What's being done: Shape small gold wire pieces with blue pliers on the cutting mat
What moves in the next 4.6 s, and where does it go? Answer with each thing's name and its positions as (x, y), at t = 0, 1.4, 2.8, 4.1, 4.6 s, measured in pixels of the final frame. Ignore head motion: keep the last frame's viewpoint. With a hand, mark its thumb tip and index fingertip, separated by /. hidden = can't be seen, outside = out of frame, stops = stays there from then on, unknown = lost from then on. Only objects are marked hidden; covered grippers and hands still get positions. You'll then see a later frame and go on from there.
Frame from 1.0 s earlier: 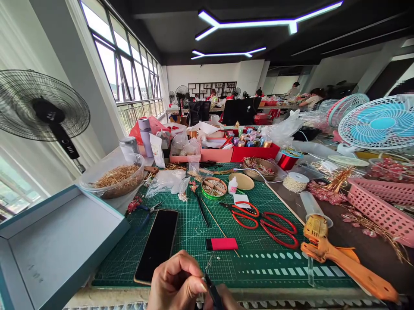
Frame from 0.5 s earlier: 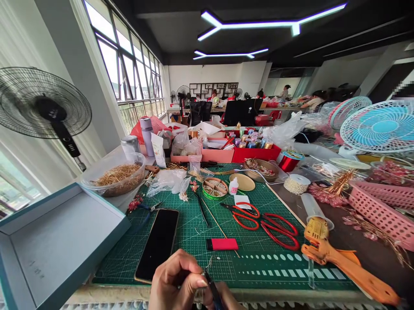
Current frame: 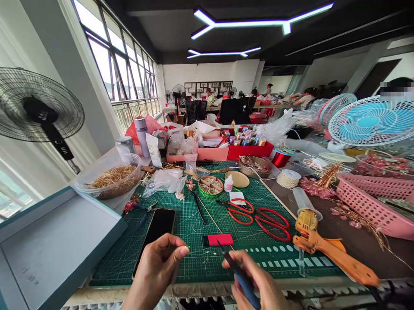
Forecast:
blue-handled pliers: (241, 277) (216, 214) (217, 221) (210, 218) (204, 230)
thin beaded wire piece: (188, 249) (206, 258) (204, 244) (189, 238) (191, 253)
left hand: (190, 244)/(184, 253) (209, 247)/(209, 247) (203, 233)/(199, 232) (189, 226)/(187, 228) (180, 267)/(187, 268)
right hand: (228, 280)/(221, 263) (202, 222)/(209, 214) (203, 233)/(206, 226) (191, 227)/(195, 219) (199, 237)/(192, 223)

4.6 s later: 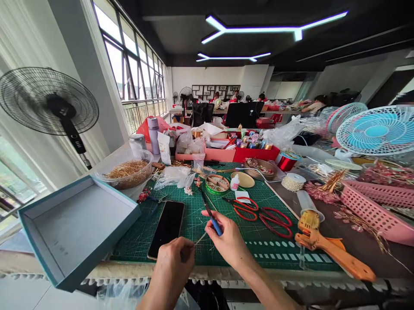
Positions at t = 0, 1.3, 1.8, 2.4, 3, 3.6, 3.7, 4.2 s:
blue-handled pliers: (213, 220) (247, 229) (249, 232) (249, 233) (248, 233) (246, 232) (246, 233) (241, 236)
right hand: (209, 226)/(202, 213) (242, 226)/(237, 212) (245, 232)/(245, 217) (244, 232)/(245, 216) (244, 231)/(243, 216) (242, 232)/(241, 217) (242, 232)/(241, 216) (238, 235)/(231, 217)

